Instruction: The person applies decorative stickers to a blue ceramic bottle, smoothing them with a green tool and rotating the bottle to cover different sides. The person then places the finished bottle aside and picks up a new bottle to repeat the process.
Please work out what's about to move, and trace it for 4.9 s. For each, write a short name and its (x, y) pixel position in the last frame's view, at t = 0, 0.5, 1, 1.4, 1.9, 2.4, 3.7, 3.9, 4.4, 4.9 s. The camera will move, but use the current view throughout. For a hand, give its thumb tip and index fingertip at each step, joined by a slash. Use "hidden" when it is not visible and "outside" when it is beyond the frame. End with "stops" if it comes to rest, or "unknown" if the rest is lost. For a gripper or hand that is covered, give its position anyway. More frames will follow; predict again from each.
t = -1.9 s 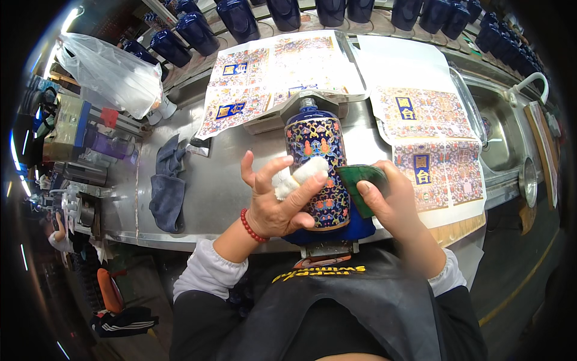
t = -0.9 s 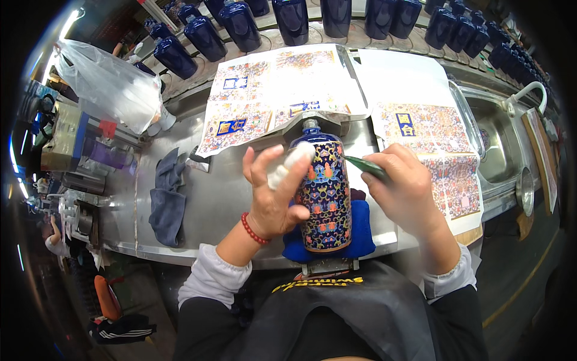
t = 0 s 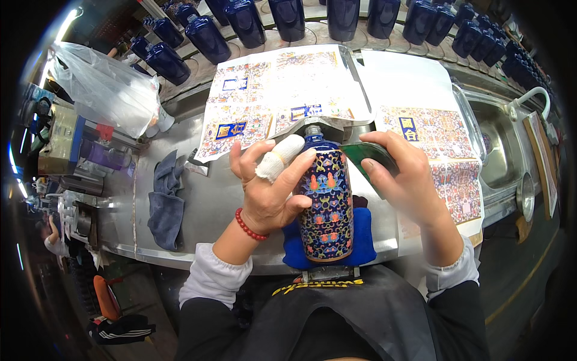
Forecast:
green squeegee card: (366, 156) (364, 160) (366, 166) (350, 183) (343, 194) (359, 192) (351, 206) (354, 186) (355, 214) (343, 238)
left hand: (315, 203)/(310, 156) (326, 212)/(308, 150) (345, 235)/(320, 154) (315, 242)/(283, 175) (323, 262)/(297, 197) (342, 260)/(308, 188) (351, 268)/(308, 185) (351, 265)/(310, 184) (330, 250)/(286, 193) (337, 257)/(292, 198)
right hand: (367, 163)/(365, 138) (367, 167)/(364, 143) (367, 168)/(364, 144) (345, 192)/(335, 180) (353, 201)/(344, 188) (359, 184)/(358, 177) (348, 204)/(348, 188) (352, 197)/(353, 181) (351, 236)/(343, 223) (352, 236)/(348, 225)

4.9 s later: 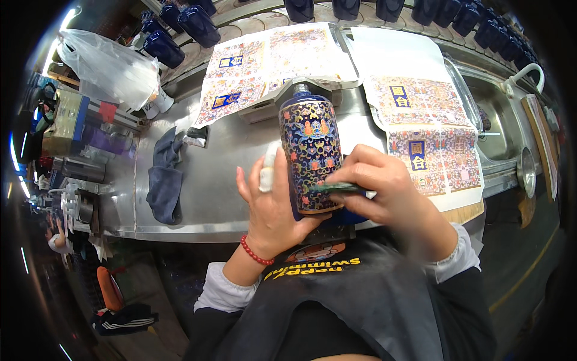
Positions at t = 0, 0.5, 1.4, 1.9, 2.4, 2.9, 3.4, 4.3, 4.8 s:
blue bottle with floral pattern: (312, 153) (315, 152) (314, 171) (239, 235) (201, 292) (186, 286) (157, 282) (190, 274) (185, 271)
green squeegee card: (334, 189) (367, 160) (375, 196) (315, 254) (264, 291) (235, 280) hidden hidden hidden
left hand: (331, 217)/(282, 152) (336, 223)/(325, 143) (261, 100)/(275, 99) (147, 200)/(167, 196) (156, 305)/(157, 294) (159, 304)/(157, 299) (151, 284)/(148, 286) (186, 272)/(186, 277) (185, 263)/(179, 269)
right hand: (343, 188)/(337, 173) (370, 154)/(367, 151) (351, 214)/(362, 168) (310, 227)/(278, 193) (231, 268)/(221, 269) (207, 264)/(206, 269) (185, 229)/(167, 235) (200, 225)/(180, 221) (199, 233)/(184, 225)

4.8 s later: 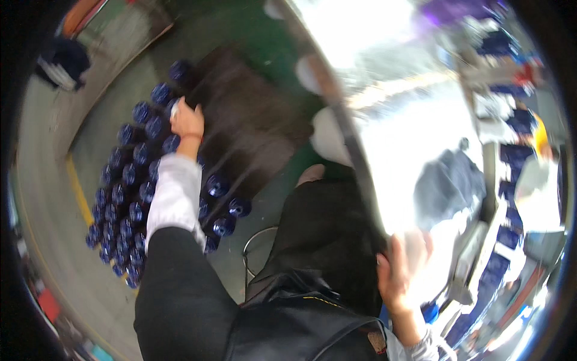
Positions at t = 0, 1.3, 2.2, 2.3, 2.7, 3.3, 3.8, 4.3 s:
glossy blue ceramic bottle: hidden (509, 229) (439, 319) (440, 317) (445, 313) (446, 318) (444, 311) (442, 307)
floral decal with blue label: (445, 314) (445, 314) (445, 314) (445, 314) (445, 314) (445, 314) (440, 292) (446, 283)
left hand: (198, 106)/(182, 98) (420, 302)/(422, 294) (460, 319)/(454, 317) (463, 316)/(456, 316) (472, 312)/(463, 312) (462, 313)/(468, 290) (443, 321)/(450, 298) (442, 326)/(449, 295)
right hand: (382, 259)/(394, 237) (520, 228)/(520, 231) (459, 315)/(458, 300) (457, 315)/(456, 299) (457, 317)/(459, 299) (421, 334)/(443, 324) (445, 301)/(449, 293) (449, 290)/(451, 284)

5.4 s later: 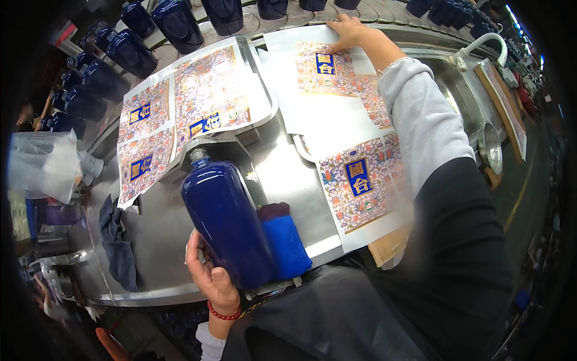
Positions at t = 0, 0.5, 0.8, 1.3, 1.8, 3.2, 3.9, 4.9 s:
glossy blue ceramic bottle: (227, 221) (226, 223) (225, 224) (225, 225) (223, 224) (215, 223) (230, 225) (223, 226)
floral decal with blue label: (325, 68) (343, 54) (351, 49) (351, 45) (355, 37) (428, 41) (429, 96) (429, 59)
left hand: (216, 271)/(194, 230) (212, 272)/(193, 232) (212, 273)/(189, 232) (211, 272)/(188, 233) (207, 268)/(189, 231) (196, 267)/(185, 229) (217, 267)/(194, 230) (241, 276)/(190, 224)
right hand: (328, 53)/(326, 21) (354, 45)/(375, 30) (359, 42)/(376, 41) (368, 31)/(373, 30) (379, 24)/(378, 8) (445, 46)/(446, 51) (440, 113)/(443, 107) (440, 26)/(448, 29)

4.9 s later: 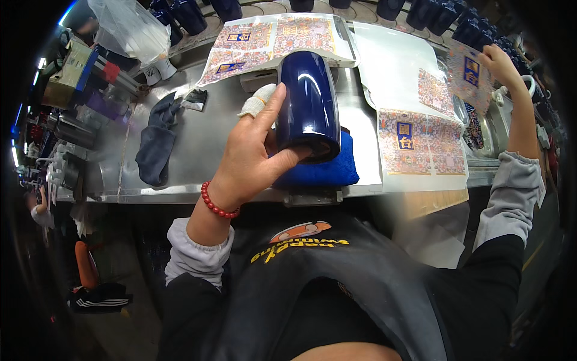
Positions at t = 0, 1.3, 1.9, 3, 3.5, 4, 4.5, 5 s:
floral decal with blue label: (471, 76) (354, 114) (309, 118) (304, 126) (307, 117) (307, 114) stops
left hand: (300, 156)/(284, 89) (311, 150)/(282, 105) (271, 78)/(271, 87) (268, 87)/(264, 93) (274, 81)/(270, 88) (271, 77)/(267, 85) (307, 119)/(286, 76) (309, 143)/(285, 84)
right hand: (481, 52)/(488, 57) (388, 105)/(411, 97) (330, 78)/(341, 79) (330, 88)/(340, 87) (328, 82)/(340, 85) (334, 77)/(342, 82) (320, 115)/(324, 78) (321, 130)/(324, 83)

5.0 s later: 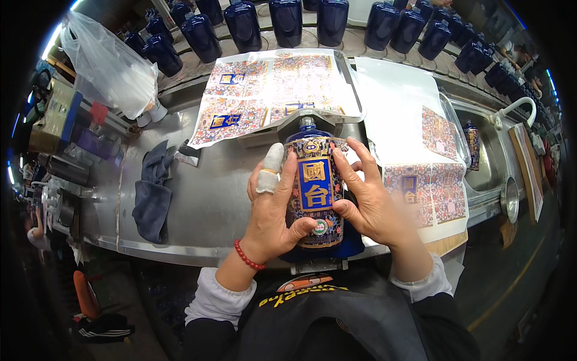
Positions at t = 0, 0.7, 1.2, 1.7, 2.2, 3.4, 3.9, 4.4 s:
left hand: (320, 227)/(290, 155) (319, 221)/(284, 150) (313, 217)/(279, 148) (312, 232)/(276, 152) (313, 240)/(278, 154) (307, 253)/(284, 193) (309, 209)/(283, 157) (306, 203)/(280, 147)
right hand: (330, 206)/(334, 153) (330, 203)/(338, 146) (332, 202)/(337, 146) (336, 226)/(341, 148) (334, 240)/(339, 154) (343, 237)/(351, 151) (340, 232)/(347, 147) (335, 218)/(342, 141)

